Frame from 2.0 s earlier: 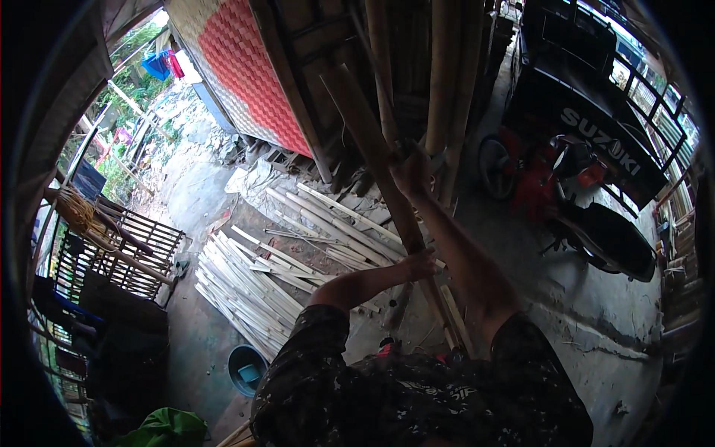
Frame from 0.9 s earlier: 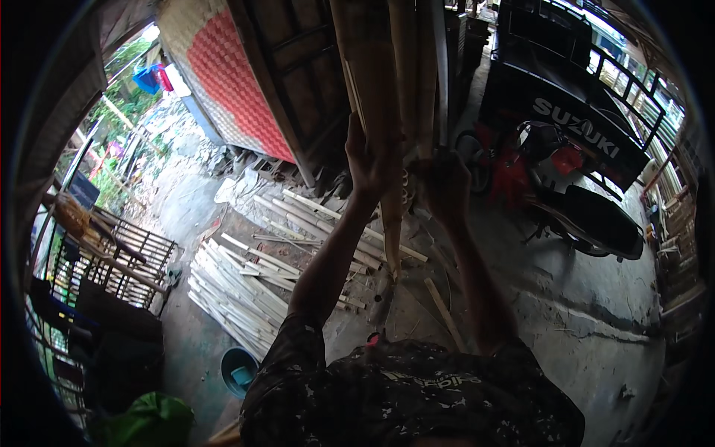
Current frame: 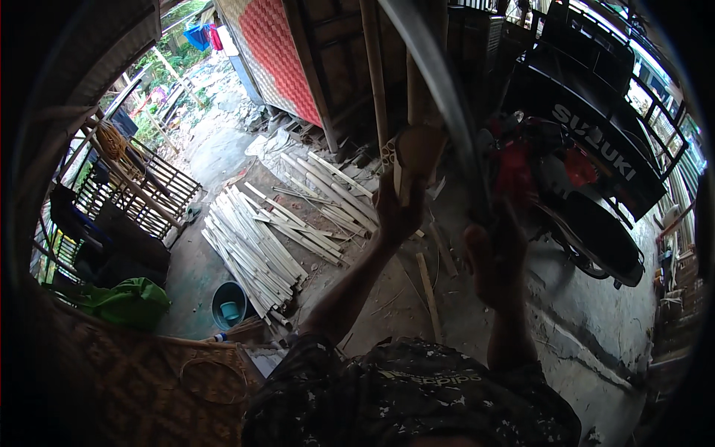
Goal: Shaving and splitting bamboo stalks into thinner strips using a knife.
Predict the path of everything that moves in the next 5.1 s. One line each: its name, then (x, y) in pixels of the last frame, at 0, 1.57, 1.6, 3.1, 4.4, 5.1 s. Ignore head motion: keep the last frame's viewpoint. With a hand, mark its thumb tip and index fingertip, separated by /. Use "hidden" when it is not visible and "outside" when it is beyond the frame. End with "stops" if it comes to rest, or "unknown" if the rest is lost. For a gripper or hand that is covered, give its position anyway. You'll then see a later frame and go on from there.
long machete knife: (449, 98) (449, 234) (454, 237) (525, 300) (532, 278) (531, 281)
long wide bamboo slat: (413, 162) (425, 251) (430, 253) (478, 283) (486, 263) (486, 264)
left hand: (421, 173)/(402, 159) (445, 264)/(417, 234) (449, 273)/(420, 239) (487, 281)/(488, 272) (497, 257)/(485, 249) (503, 267)/(491, 255)
right hand: (462, 228)/(472, 208) (462, 330)/(476, 304) (465, 334)/(478, 308) (533, 375)/(546, 354) (533, 361)/(548, 340) (530, 359)/(543, 343)

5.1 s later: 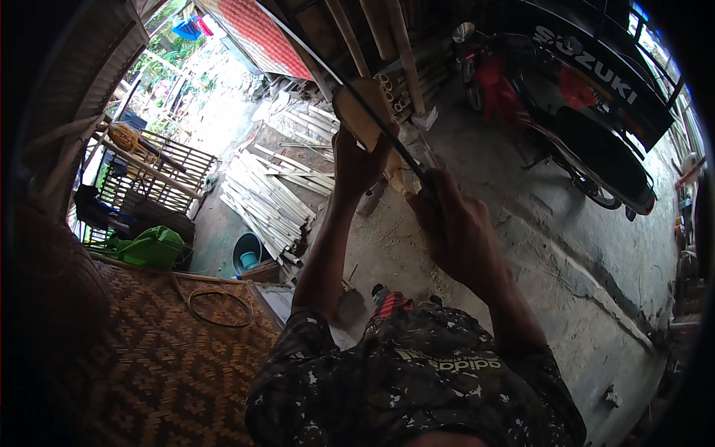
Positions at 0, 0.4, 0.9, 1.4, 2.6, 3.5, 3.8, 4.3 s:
long machete knife: (364, 104) (346, 110) (352, 108) (357, 99) (362, 76) (382, 109) (358, 87) (342, 105)
long wide bamboo slat: (371, 123) (353, 132) (363, 120) (366, 114) (374, 105) (365, 71) (335, 49) (320, 70)
left hand: (385, 121)/(380, 117) (365, 121)/(371, 119) (370, 112)/(373, 112) (390, 112)/(382, 108) outside (373, 34)/(378, 25) (370, 14)/(375, 5) (338, 56)/(343, 49)
right hand: (416, 202)/(427, 182) (411, 211)/(423, 184) (409, 202)/(421, 182) (415, 196)/(427, 174) (415, 170)/(429, 159) (405, 144)/(415, 140) (384, 109)/(396, 108) (353, 125)/(366, 126)

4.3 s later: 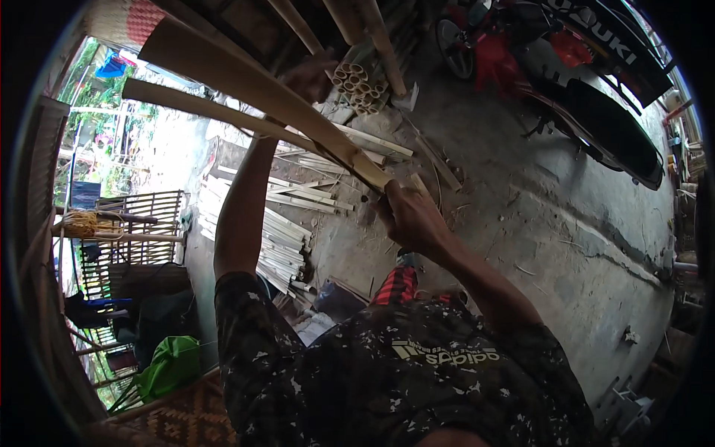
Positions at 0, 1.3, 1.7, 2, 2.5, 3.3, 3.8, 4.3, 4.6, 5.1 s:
long machete knife: (349, 168) (362, 171) (347, 160) (341, 143) (312, 150) (228, 142) (258, 146) (294, 152) (307, 162) (313, 175)
long wide bamboo slat: (293, 110) (297, 106) (303, 76) (307, 55) (270, 81) (319, 172) (300, 146) (280, 109) (296, 110) (304, 120)
short bamboo stick: (421, 188) (421, 188) (421, 188) (421, 188) (421, 188) (435, 208) (440, 214) (423, 63) (340, 124) (337, 143)
left hand: (312, 73)/(315, 57) (283, 75)/(282, 60) (277, 112)/(274, 87) (322, 178)/(324, 162) (309, 176)/(327, 183) (205, 184)/(220, 178) (219, 198)/(236, 194) (295, 180)/(305, 189) (301, 184)/(310, 198) (304, 196)/(313, 208)
right hand: (377, 202)/(394, 197) (363, 219)/(372, 213) (335, 182)/(347, 198) (332, 170)/(332, 180) (410, 189)/(412, 194) (452, 257)/(462, 247) (450, 256)/(458, 254) (468, 145)/(478, 141) (409, 129)/(422, 123) (407, 150)/(415, 126)

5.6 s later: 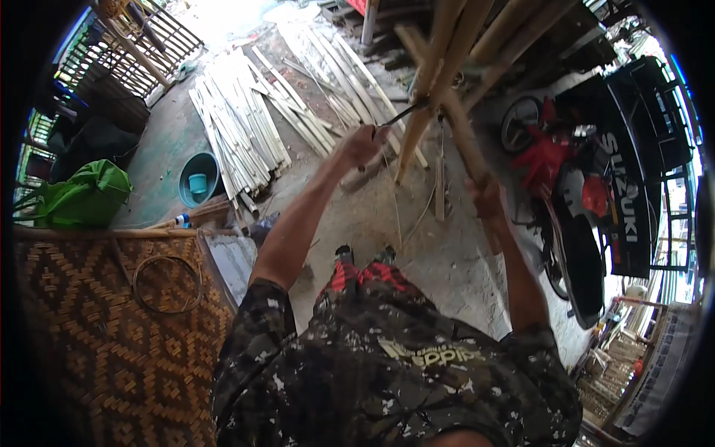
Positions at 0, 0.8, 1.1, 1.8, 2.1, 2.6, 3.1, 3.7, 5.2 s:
long machete knife: (398, 117) (388, 125) (389, 124) (397, 108) (401, 114) (415, 143) (401, 144) (396, 162) (390, 156)
long wide bamboo slat: (427, 78) (406, 86) (401, 88) (386, 51) (388, 49) (399, 57) (392, 55) (384, 66) (378, 36)
short bamboo stick: (460, 129) (466, 117) (434, 148) (430, 238) (425, 229) (412, 244) stops
narrow bamboo strip: hidden hidden hidden hidden hidden hidden (372, 27) (347, 41) (392, 26)
left hand: (379, 124)/(365, 138) (379, 134)/(366, 148) (386, 130)/(371, 145) (397, 113)/(395, 130) (405, 120)/(404, 136) (421, 147)/(416, 162) (415, 67)/(406, 72) (402, 70)/(401, 71) (391, 37)/(385, 32)
right hand: (474, 166)/(483, 164) (469, 157)/(476, 163) (453, 174)/(462, 179) (435, 240)/(437, 242) (432, 225)/(440, 224) (420, 172)/(429, 163) (394, 174)/(398, 180) (392, 189)/(397, 194) (383, 167)/(386, 178)

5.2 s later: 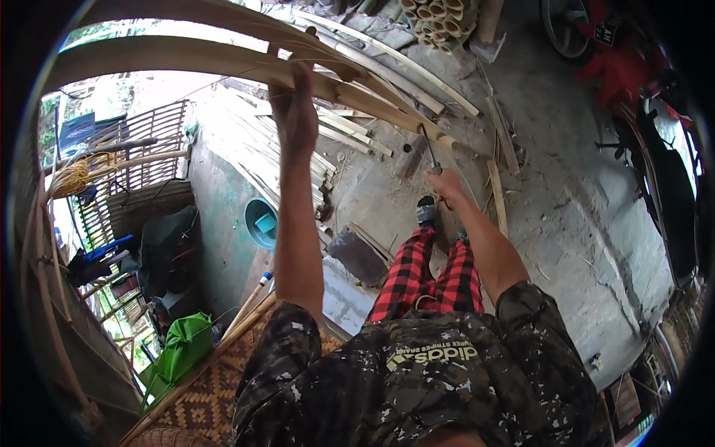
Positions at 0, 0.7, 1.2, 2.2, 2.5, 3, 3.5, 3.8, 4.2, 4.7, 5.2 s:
long machete knife: (430, 151) (405, 136) (403, 147) (416, 132) (419, 128) (421, 147) (426, 146) (422, 156) (429, 163) (431, 157) (432, 154)
long wide bamboo slat: (279, 73) (313, 69) (387, 107) (411, 97) (413, 94) (416, 107) (425, 117) (420, 126) (429, 131) (426, 129) (403, 113)
short bamboo stick: (498, 201) (498, 201) (498, 201) (497, 206) (506, 108) (480, 96) (486, 110) (473, 136) (478, 151) (493, 165) (484, 179)
narrow bamboo strip: (285, 37) (341, 61) hidden hidden hidden hidden hidden hidden hidden hidden (430, 133)
left hand: (294, 65)/(290, 46) (408, 167)/(415, 170) (396, 182)/(396, 180) (409, 164)/(412, 165) (415, 160)/(414, 159) (419, 168)/(417, 164) (424, 167)/(420, 163) (420, 174)/(416, 170) (426, 178)/(422, 174) (428, 174)/(424, 173) (436, 176)/(432, 177)
right hand: (426, 172)/(435, 183) (428, 171)/(431, 171) (481, 243)/(498, 237) (499, 243)/(508, 232) (497, 131)/(517, 102) (481, 134)/(487, 107) (482, 150)/(484, 125) (474, 148)/(473, 123) (473, 157)/(474, 131) (490, 177)/(496, 155) (473, 188)/(478, 181)

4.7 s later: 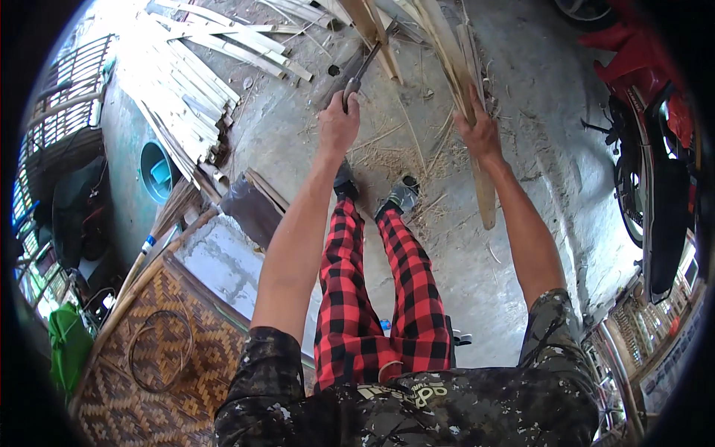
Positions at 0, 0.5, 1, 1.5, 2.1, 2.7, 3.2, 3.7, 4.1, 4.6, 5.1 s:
long machete knife: (364, 67) (366, 63) (407, 75) (400, 72) (391, 75) (404, 109) (416, 123) (425, 137) (414, 159) (426, 166) (411, 181)
long wide bamboo slat: (363, 22) outside outside outside outside outside (311, 1) (327, 13) (323, 23) (338, 36) (327, 51)
short bamboo stick: (465, 95) (445, 116) stops
narrow bamboo strip: hidden outside outside outside (391, 5) (380, 28) (425, 50) stops
left hand: (354, 91)/(348, 92) (368, 96)/(361, 99) (355, 27)/(321, 8) outside outside outside (335, 1)/(334, 5) (338, 12)/(339, 17) (346, 23)/(345, 24) (354, 36)/(353, 38) (352, 47)/(351, 49)
right hand: (456, 113)/(472, 82) (426, 126)/(432, 118) (393, 98)/(402, 110) (389, 97)/(401, 113) (390, 110)/(403, 117) (409, 140)/(423, 144) (413, 149)/(425, 158) (414, 163)/(427, 171) (415, 186)/(428, 188) (417, 193)/(426, 199) (417, 208)/(423, 217)

